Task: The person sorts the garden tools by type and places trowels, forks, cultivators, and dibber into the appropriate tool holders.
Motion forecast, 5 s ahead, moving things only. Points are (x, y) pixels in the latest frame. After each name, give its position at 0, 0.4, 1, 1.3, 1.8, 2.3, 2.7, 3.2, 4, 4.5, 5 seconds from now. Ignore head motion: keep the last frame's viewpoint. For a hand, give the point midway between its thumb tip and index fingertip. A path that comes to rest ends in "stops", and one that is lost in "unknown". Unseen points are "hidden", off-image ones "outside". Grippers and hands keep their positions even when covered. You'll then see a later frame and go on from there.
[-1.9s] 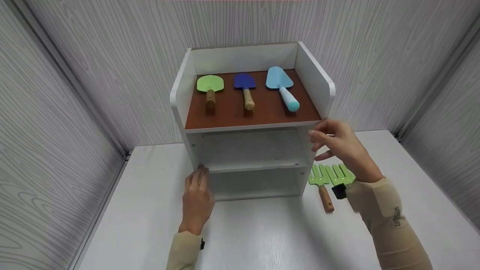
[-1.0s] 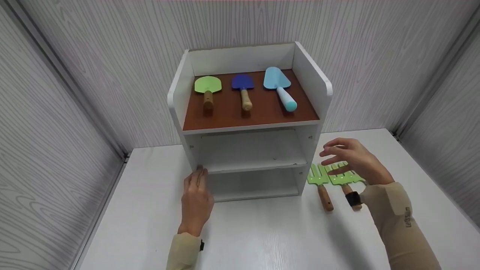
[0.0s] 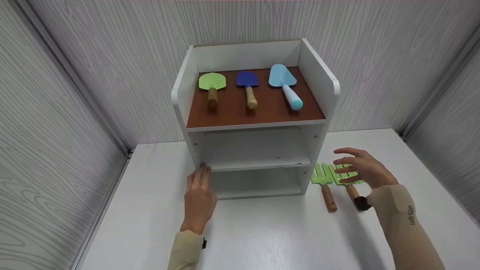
right hand: (331, 153) (331, 157) (329, 166) (329, 170) (328, 174) (323, 182) (322, 187) stops

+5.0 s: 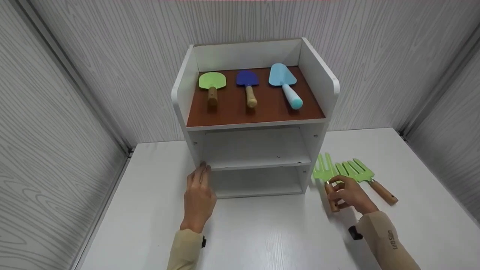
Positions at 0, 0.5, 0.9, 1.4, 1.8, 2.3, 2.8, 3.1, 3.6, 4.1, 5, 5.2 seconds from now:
green garden fork with wooden handle: (328, 183) (328, 182) (330, 181) (331, 181) (331, 180) (328, 179) (327, 181) (324, 182) (318, 184) (310, 185) (292, 182) (290, 181)
right hand: (324, 186) (324, 187) (326, 185) (327, 185) (326, 183) (323, 183) (322, 185) (319, 186) (314, 187) (306, 189) (291, 187) (288, 185)

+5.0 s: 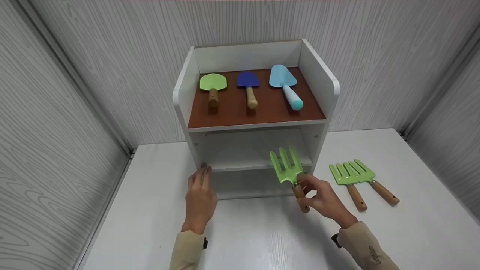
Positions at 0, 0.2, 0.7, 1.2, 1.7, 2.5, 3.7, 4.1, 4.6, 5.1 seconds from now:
green garden fork with wooden handle: (293, 183) (291, 181) (283, 177) (271, 172) (264, 167) (252, 163) (231, 154) (221, 152) stops
right hand: (292, 188) (289, 186) (282, 182) (271, 176) (263, 171) (249, 165) (225, 158) (217, 153) stops

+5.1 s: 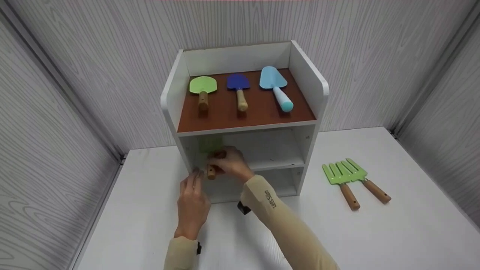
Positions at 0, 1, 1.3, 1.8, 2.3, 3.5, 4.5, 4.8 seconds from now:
right hand: (206, 157) (231, 157) (238, 161) (252, 168) (277, 172) (300, 174) (317, 169) (320, 169)

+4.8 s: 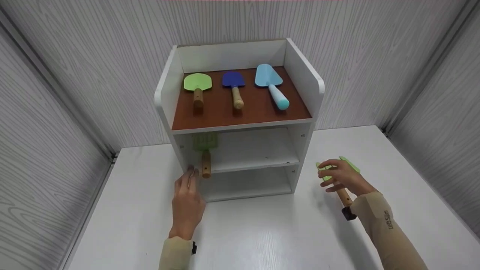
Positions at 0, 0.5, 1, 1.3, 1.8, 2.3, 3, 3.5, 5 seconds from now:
green garden fork with wooden handle: (337, 184) (337, 184) (337, 184) (337, 184) (337, 184) (337, 184) (337, 184) (335, 182) (333, 175)
right hand: (315, 167) (321, 165) (330, 163) (330, 163) (333, 167) (337, 171) (337, 180) (336, 183) (333, 178)

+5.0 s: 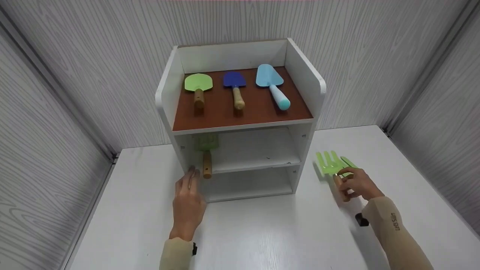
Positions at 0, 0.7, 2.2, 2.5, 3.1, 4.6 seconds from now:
green garden fork with wooden handle: (335, 175) (330, 178) (329, 181) (329, 180) (328, 183) (311, 186)
right hand: (334, 178) (330, 179) (329, 184) (329, 185) (327, 188) (310, 189)

